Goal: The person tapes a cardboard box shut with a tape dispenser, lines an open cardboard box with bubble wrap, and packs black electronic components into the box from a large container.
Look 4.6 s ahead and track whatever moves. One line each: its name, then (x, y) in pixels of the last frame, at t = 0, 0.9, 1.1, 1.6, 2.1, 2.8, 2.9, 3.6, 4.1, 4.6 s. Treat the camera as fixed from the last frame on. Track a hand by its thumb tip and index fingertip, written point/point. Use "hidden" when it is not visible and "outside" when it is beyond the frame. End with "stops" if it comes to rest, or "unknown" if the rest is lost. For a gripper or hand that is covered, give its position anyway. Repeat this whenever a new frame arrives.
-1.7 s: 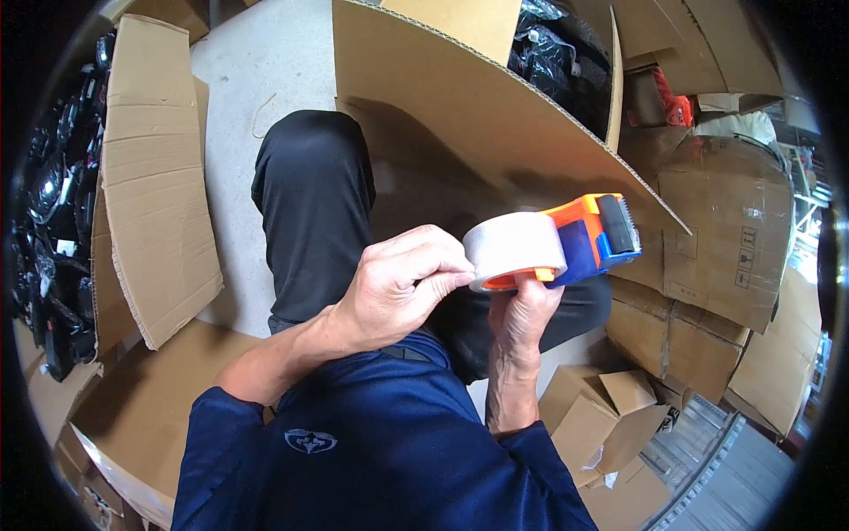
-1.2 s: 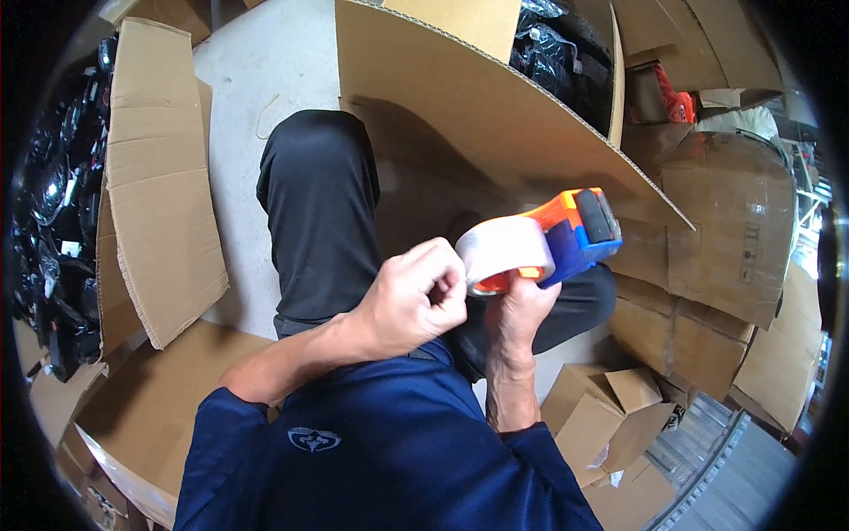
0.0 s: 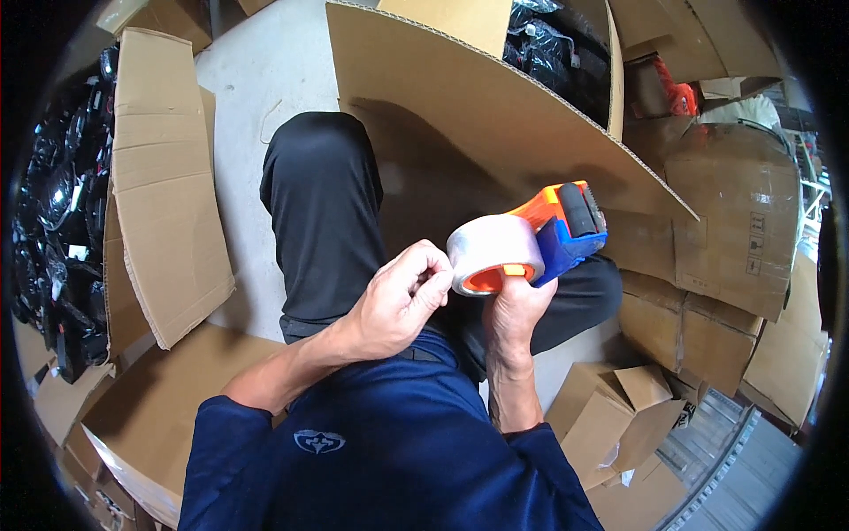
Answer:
orange and blue tape dispenser with tape roll: (528, 243) (508, 230) (490, 227) (475, 193) (480, 194) (464, 176) (468, 174) (442, 172) (446, 174) (462, 177)
left hand: (447, 281)/(445, 279) (417, 272)/(424, 258) (450, 278)/(459, 255) (470, 278)/(467, 259) (494, 289)/(488, 268) (494, 271)/(486, 252) (496, 274)/(486, 251) (473, 258)/(468, 241) (484, 273)/(470, 253) (488, 274)/(476, 263)
right hand: (504, 249)/(520, 229) (489, 253)/(492, 221) (479, 249)/(469, 220) (494, 282)/(517, 273) (508, 280)/(520, 273) (512, 268)/(521, 259) (513, 266)/(521, 258) (506, 265)/(515, 243) (502, 263)/(507, 257) (500, 265)/(516, 269)

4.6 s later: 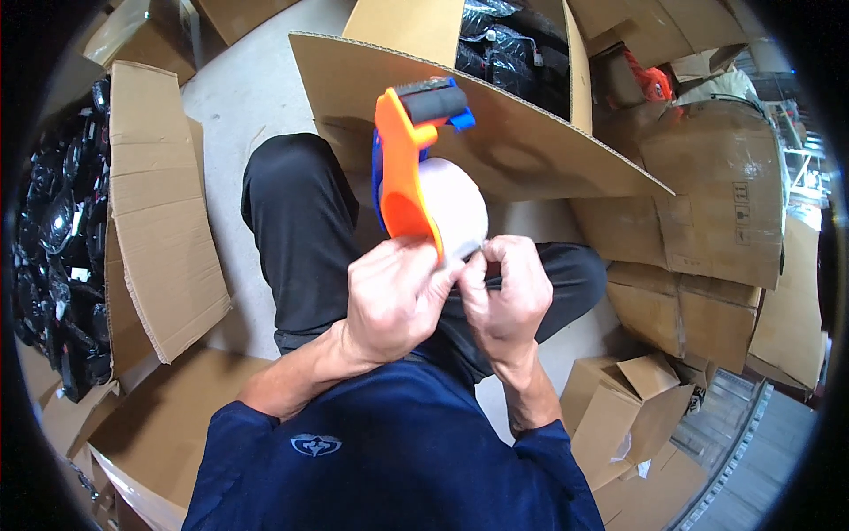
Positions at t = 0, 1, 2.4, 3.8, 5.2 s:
orange and blue tape dispenser with tape roll: (423, 177) (409, 182) (413, 203) (440, 232) (539, 219)
left hand: (456, 265)/(443, 254) (447, 259)/(432, 246) (411, 244)/(412, 227) (399, 173)/(402, 205) (481, 248)/(472, 239)
right hand: (470, 256)/(484, 258) (465, 254)/(470, 245) (440, 285)/(463, 266) (533, 278)/(531, 268) (538, 279)/(555, 186)

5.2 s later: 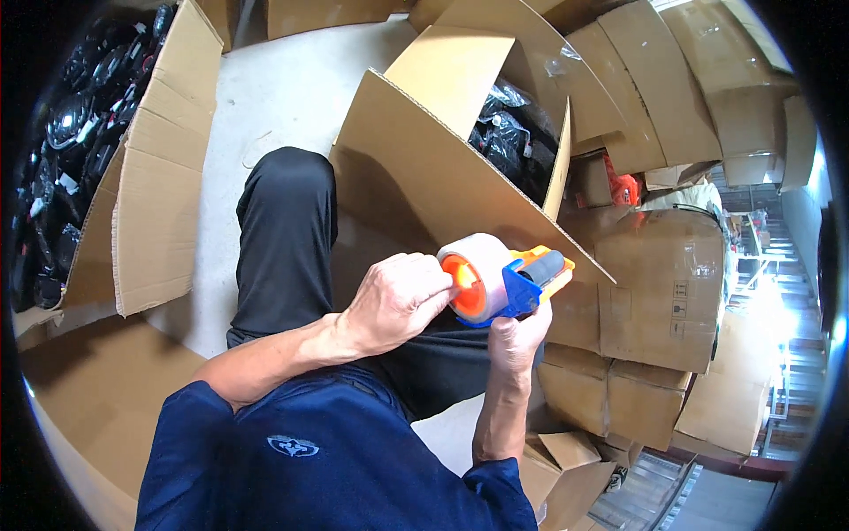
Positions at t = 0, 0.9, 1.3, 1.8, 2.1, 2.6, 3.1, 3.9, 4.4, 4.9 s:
orange and blue tape dispenser with tape roll: (504, 280) (349, 254) (403, 320) (357, 314) (385, 324) (381, 343) (385, 314) (429, 323) (413, 378) (415, 327)
thin scrap of clear tape: hidden (281, 306) (285, 298) (276, 375) (294, 352) (302, 372) (352, 297) (396, 305) hidden hidden
left hand: (451, 294)/(447, 285) (341, 249)/(333, 257) (342, 259)/(321, 271) (343, 362)/(339, 366) (357, 304)/(355, 317) (353, 357)/(348, 358) (340, 297)/(339, 304) (382, 306)/(380, 309) (382, 336)/(379, 341) (374, 298)/(371, 302)
right hand: (497, 323)/(520, 258) (392, 253)/(357, 239) (443, 330)/(424, 276) (386, 315)/(362, 313) (426, 364)/(399, 349) (420, 385)/(397, 370) (394, 341)/(410, 311) (455, 366)/(457, 301) (471, 334)/(445, 360) (446, 370)/(443, 304)

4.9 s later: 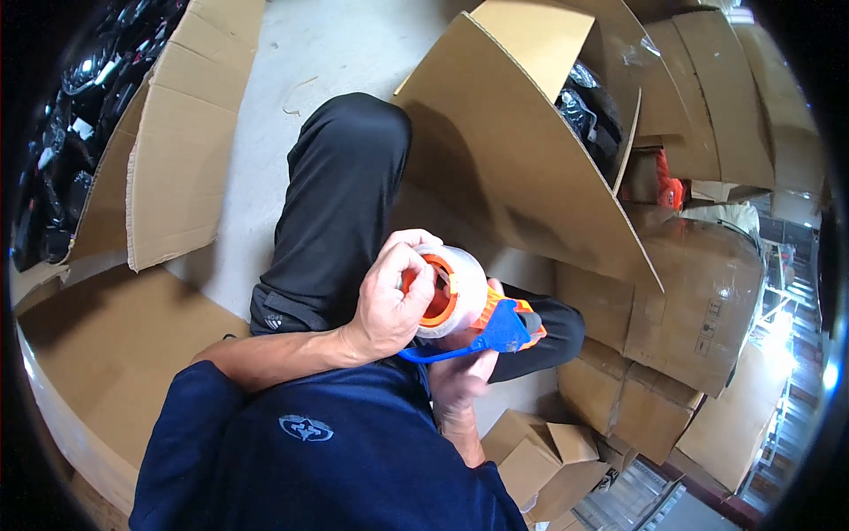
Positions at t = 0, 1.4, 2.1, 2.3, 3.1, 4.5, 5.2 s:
orange and blue tape dispenser with tape roll: (470, 308) (489, 268) (497, 291) (492, 290) (495, 281) (584, 155) (595, 111)
cardboard box with handwritten 6.9 marking: (528, 135) (528, 135) (528, 135) (528, 135) (528, 135) (535, 113) (525, 101)
thin scrap of clear tape: hidden (327, 142) (290, 107) (286, 117) (297, 132) hidden hidden
left hand: (428, 270)/(424, 274) (268, 116)/(281, 99) (281, 99)/(275, 95) (285, 118)/(287, 116) (272, 106)/(278, 132) (526, 111)/(542, 72) (568, 61)/(550, 69)
right hand: (503, 363)/(497, 284) (465, 275)/(490, 250) (475, 303)/(507, 275) (472, 298)/(502, 273) (457, 303)/(510, 259) (580, 149)/(583, 153) (639, 130)/(608, 106)

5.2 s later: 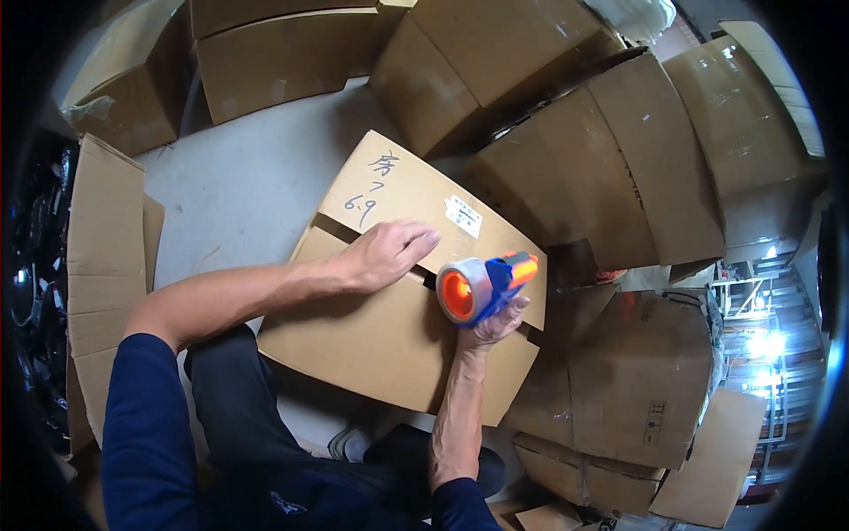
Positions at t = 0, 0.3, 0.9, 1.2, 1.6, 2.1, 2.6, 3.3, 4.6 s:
orange and blue tape dispenser with tape roll: (484, 285) (484, 286) (492, 249) (496, 253) (486, 250) (433, 424) (415, 467) (375, 490) (415, 436)
cardboard box with handwritten 6.9 marking: (409, 279) (431, 285) (431, 285) (431, 285) (431, 285) (431, 285) (429, 291) (423, 310) (419, 325)
left hand: (439, 244)/(424, 250) (519, 241)/(496, 252) (497, 129)/(492, 125) (459, 204)/(453, 203) (475, 193)/(441, 198) (398, 366)/(403, 320) (405, 348)/(426, 318) (409, 376)/(436, 340) (378, 336)/(379, 347)
right hand: (538, 302)/(504, 267) (515, 299)/(497, 271) (499, 241)/(496, 242) (507, 240)/(500, 243) (498, 234)/(483, 240) (440, 427)/(443, 404) (411, 477)/(427, 452) (364, 499)/(382, 478) (410, 467)/(437, 417)

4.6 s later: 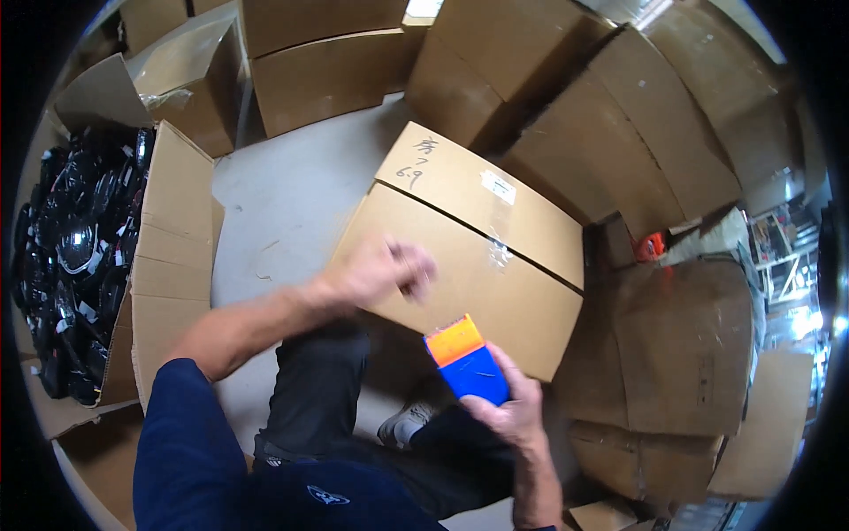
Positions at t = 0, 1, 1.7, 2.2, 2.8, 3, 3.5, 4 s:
orange and blue tape dispenser with tape roll: (467, 364) (457, 213) (618, 298) (604, 312) (595, 314) (591, 314) (579, 316) (522, 202)
cardboard box with handwritten 6.9 marking: (464, 250) (459, 262) (452, 259) (459, 267) (451, 267) (449, 262) (463, 256) (463, 256)
left hand: (429, 259)/(431, 275) (327, 209)/(338, 214) (585, 235)/(563, 215) (588, 261)/(580, 231) (566, 317)/(559, 303) (582, 330)/(562, 318) (538, 243)/(527, 243) (393, 123)/(398, 134)
right hand: (462, 397)/(487, 345) (455, 214)/(463, 208) (623, 310)/(614, 291) (609, 322)/(602, 306) (544, 324)/(547, 315) (535, 355)/(533, 351) (585, 328)/(594, 303) (520, 217)/(519, 196)

